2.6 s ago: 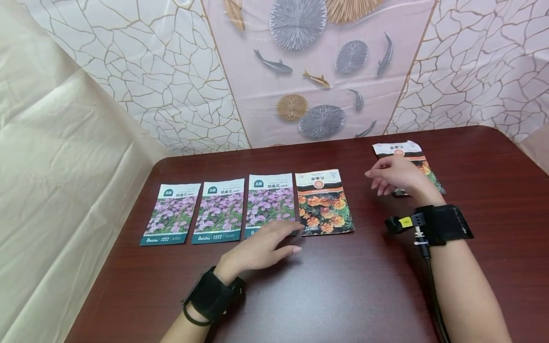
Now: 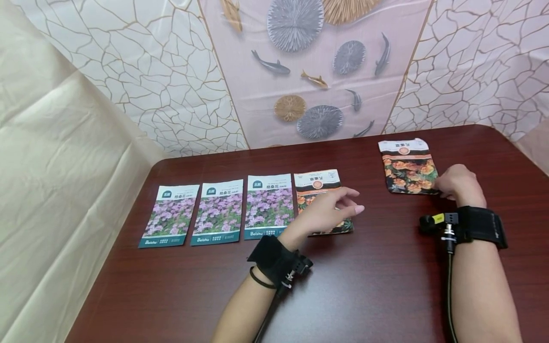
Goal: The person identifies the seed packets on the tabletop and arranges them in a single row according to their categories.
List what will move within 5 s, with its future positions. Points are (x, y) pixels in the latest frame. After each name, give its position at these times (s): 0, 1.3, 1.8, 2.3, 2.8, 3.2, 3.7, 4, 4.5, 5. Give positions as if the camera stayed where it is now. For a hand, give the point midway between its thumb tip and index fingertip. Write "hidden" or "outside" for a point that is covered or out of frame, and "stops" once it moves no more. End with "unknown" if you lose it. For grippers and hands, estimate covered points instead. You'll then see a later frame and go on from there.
orange marigold seed packet: hidden (355, 163) (345, 171) (344, 176) (350, 182) (352, 182) (361, 172) (373, 172) (375, 189) (376, 193)
left hand: (365, 202) (334, 179) (327, 180) (325, 181) (329, 185) (332, 185) (330, 181) (327, 182) (321, 179) (321, 179)

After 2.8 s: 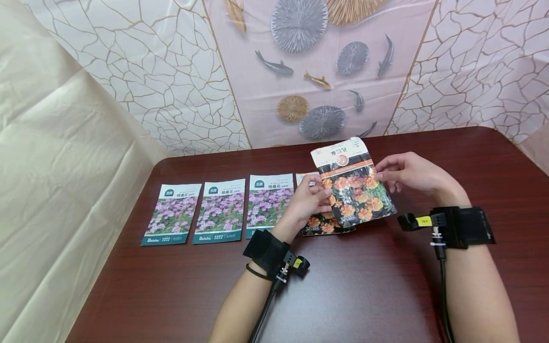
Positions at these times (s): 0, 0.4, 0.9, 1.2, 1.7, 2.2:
orange marigold seed packet: (353, 182) (354, 182) (363, 172) (375, 173) (377, 189) (378, 194)
right hand: (378, 176) (380, 177) (393, 172) (405, 173) (403, 185) (403, 191)

